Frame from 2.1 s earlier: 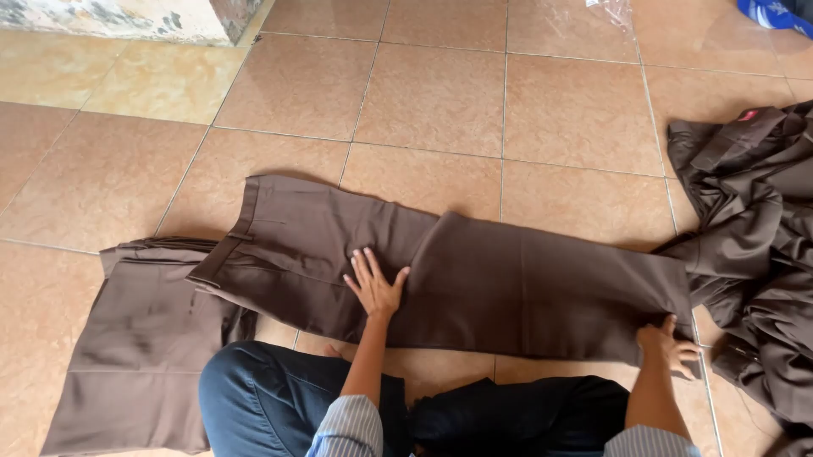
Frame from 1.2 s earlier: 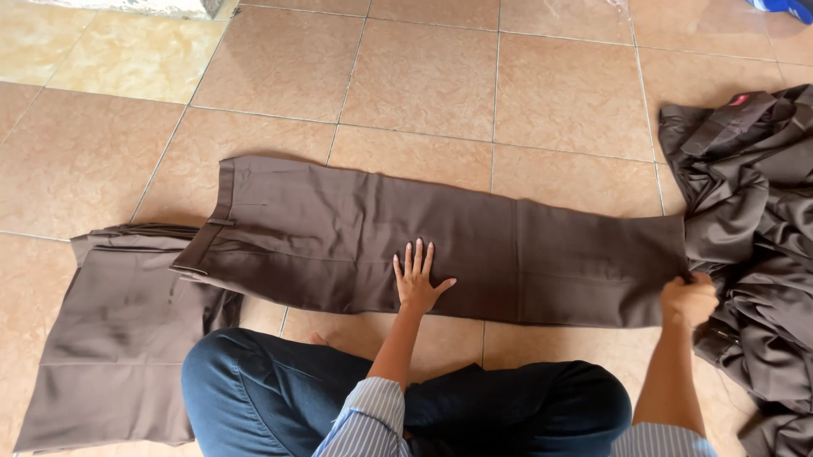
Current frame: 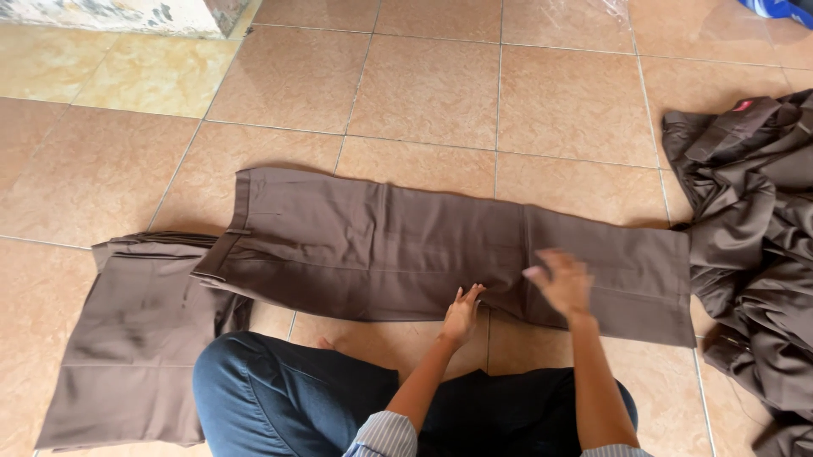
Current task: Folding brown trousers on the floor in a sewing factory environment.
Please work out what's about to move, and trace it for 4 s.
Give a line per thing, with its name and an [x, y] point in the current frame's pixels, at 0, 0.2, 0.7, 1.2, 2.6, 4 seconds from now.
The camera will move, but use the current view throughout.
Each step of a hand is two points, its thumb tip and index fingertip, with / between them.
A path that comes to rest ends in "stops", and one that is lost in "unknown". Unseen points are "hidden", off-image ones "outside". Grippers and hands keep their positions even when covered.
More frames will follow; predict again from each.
brown trousers: [445, 254] [451, 254] [468, 256] [473, 256] [469, 270] [475, 268]
left hand: [478, 301]/[485, 288] [474, 303]/[475, 298] [324, 280]/[333, 282] [288, 293]/[283, 292] [294, 253]/[307, 258] [270, 230]/[283, 248]
right hand: [529, 271]/[539, 256] [487, 306]/[482, 295] [514, 303]/[511, 308] [411, 312]/[406, 311] [367, 219]/[371, 213] [367, 298]/[393, 284]

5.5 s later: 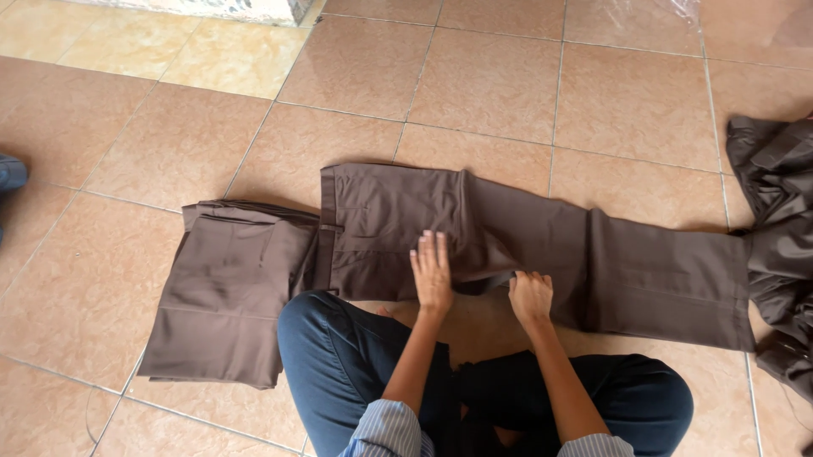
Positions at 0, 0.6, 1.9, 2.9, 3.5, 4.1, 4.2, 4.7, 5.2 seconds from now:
brown trousers: [533, 248] [526, 243] [504, 252] [513, 254] [507, 246] [515, 243] [516, 243] [518, 244] [483, 242]
left hand: [440, 266]/[440, 234] [473, 272]/[482, 252] [412, 279]/[414, 271] [426, 250]/[415, 237] [386, 223]/[384, 216] [507, 284]/[504, 257] [503, 285]/[505, 258] [505, 294]/[507, 265] [505, 296]/[508, 268]
right hand: [515, 279]/[517, 277] [561, 288]/[563, 291] [556, 276]/[586, 272] [644, 279]/[663, 292] [680, 323]/[729, 337] [721, 285]/[760, 302] [728, 286]/[738, 301] [759, 289]/[759, 283] [650, 265]/[655, 279]

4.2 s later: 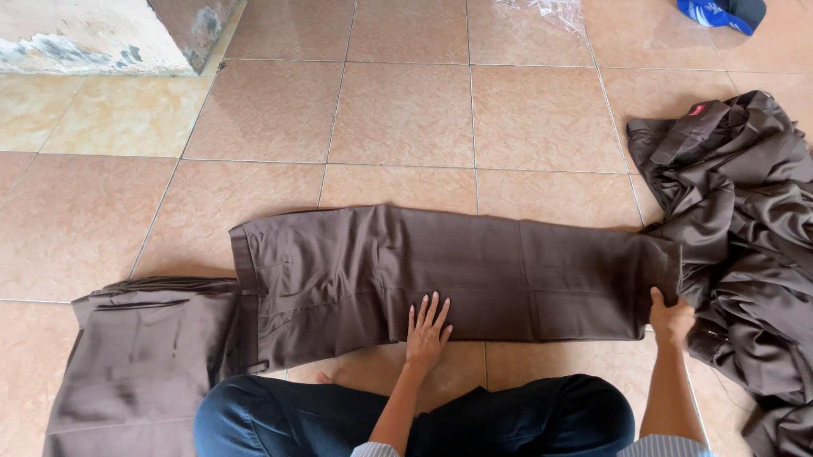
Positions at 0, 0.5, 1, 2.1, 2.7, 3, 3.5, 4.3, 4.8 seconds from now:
brown trousers: [457, 277] [458, 280] [424, 282] [411, 282] [410, 282] [415, 281] [429, 294] [395, 296] [397, 295]
left hand: [450, 326]/[447, 298] [453, 337]/[450, 306] [453, 339]/[451, 308] [501, 290]/[492, 291] [496, 317]/[489, 280] [510, 332]/[500, 296] [539, 345]/[543, 324] [454, 279]/[440, 269] [444, 297]/[427, 265]
right hand: [655, 289]/[666, 301] [681, 291]/[680, 284] [584, 280]/[592, 291] [511, 291]/[509, 289] [573, 295]/[592, 300] [585, 287]/[594, 293] [587, 263]/[597, 264] [476, 292]/[473, 277] [460, 305]/[477, 283]

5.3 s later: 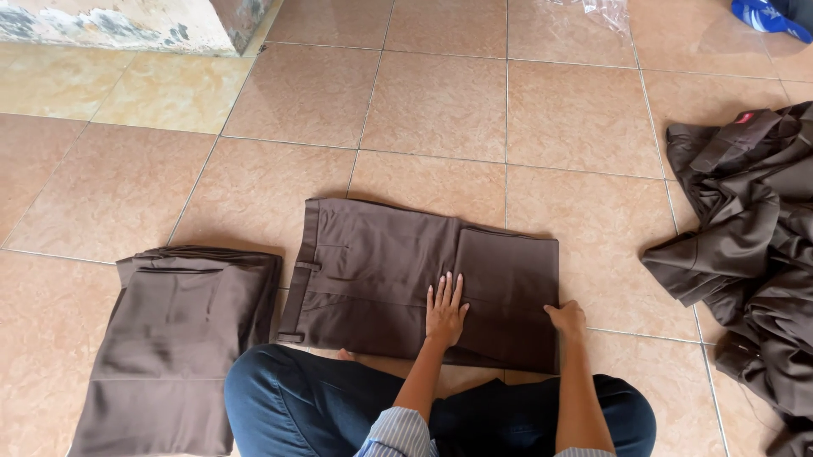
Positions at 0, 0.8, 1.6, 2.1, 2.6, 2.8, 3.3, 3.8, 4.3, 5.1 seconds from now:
brown trousers: [422, 284] [470, 295] [442, 289] [444, 293] [465, 245] [460, 256] [447, 294] [441, 276] [264, 241] [204, 349]
left hand: [468, 303]/[461, 276] [532, 314]/[532, 299] [397, 260]/[386, 252] [397, 281]/[382, 275] [405, 256]/[400, 241] [386, 253]/[394, 243] [368, 245]/[377, 242] [406, 264]/[395, 243] [211, 243]/[201, 222] [140, 354]/[130, 353]
right hand: [540, 308]/[558, 308] [563, 270]/[567, 266] [407, 286]/[405, 269] [491, 295]/[514, 288] [511, 281]/[517, 267] [522, 285]/[523, 277] [508, 316]/[511, 306] [477, 276]/[488, 264] [325, 254]/[334, 246] [279, 335]/[291, 319]

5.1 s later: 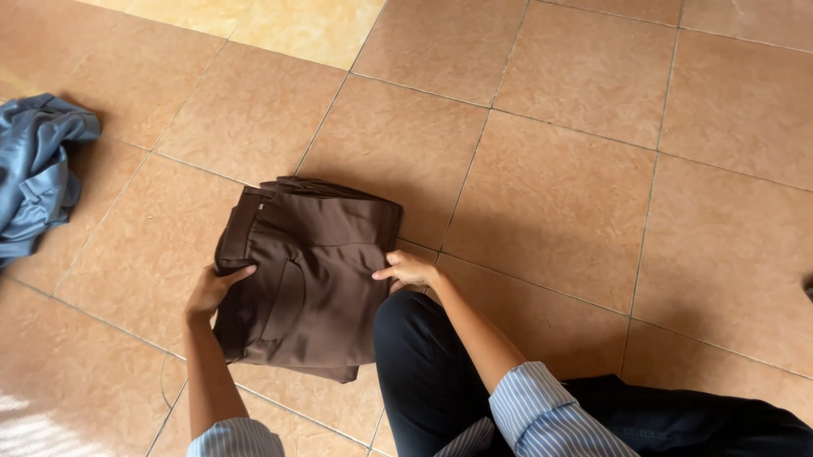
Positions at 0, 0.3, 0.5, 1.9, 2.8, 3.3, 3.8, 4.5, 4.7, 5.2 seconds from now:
brown trousers: hidden hidden hidden outside outside outside outside [805, 327] [730, 306] [678, 325]
left hand: [259, 270]/[248, 266] [256, 271]/[239, 261] [248, 262]/[230, 249] [618, 338]/[619, 331] [616, 350]/[615, 341] [599, 351]/[603, 342] [597, 353]/[600, 341] [581, 291]/[576, 280] [544, 250]/[532, 255] [485, 202]/[476, 213]
right hand: [376, 279]/[384, 265] [367, 290]/[388, 289] [379, 289]/[384, 292] outside outside outside/[795, 437] outside outside [749, 219]/[767, 212] [780, 397]/[810, 362]

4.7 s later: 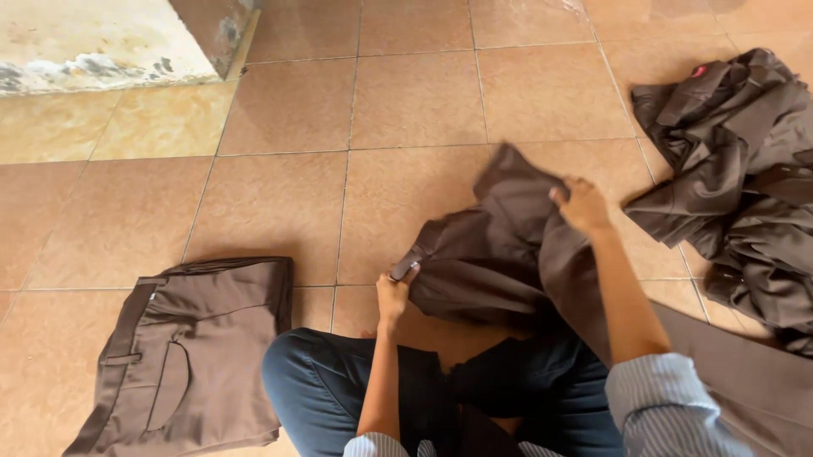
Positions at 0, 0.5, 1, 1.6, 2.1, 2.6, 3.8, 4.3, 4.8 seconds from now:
brown trousers: [565, 260] [535, 289] [530, 290] [535, 261] [492, 241] [496, 253] [494, 256] [502, 252] [505, 254]
left hand: [420, 264]/[414, 272] [354, 240]/[353, 252] [380, 262]/[368, 274] [376, 244]/[369, 259] [475, 321]/[473, 308] [399, 285]/[398, 238] [370, 244]/[370, 241] [431, 238]/[422, 222] [446, 264]/[440, 231]
right hand: [552, 190]/[564, 182] [626, 318]/[642, 282] [666, 356]/[675, 329] [677, 245]/[680, 233] [470, 294]/[486, 290] [500, 315]/[488, 301] [517, 348]/[495, 326] [483, 323]/[495, 310] [449, 286]/[468, 248]

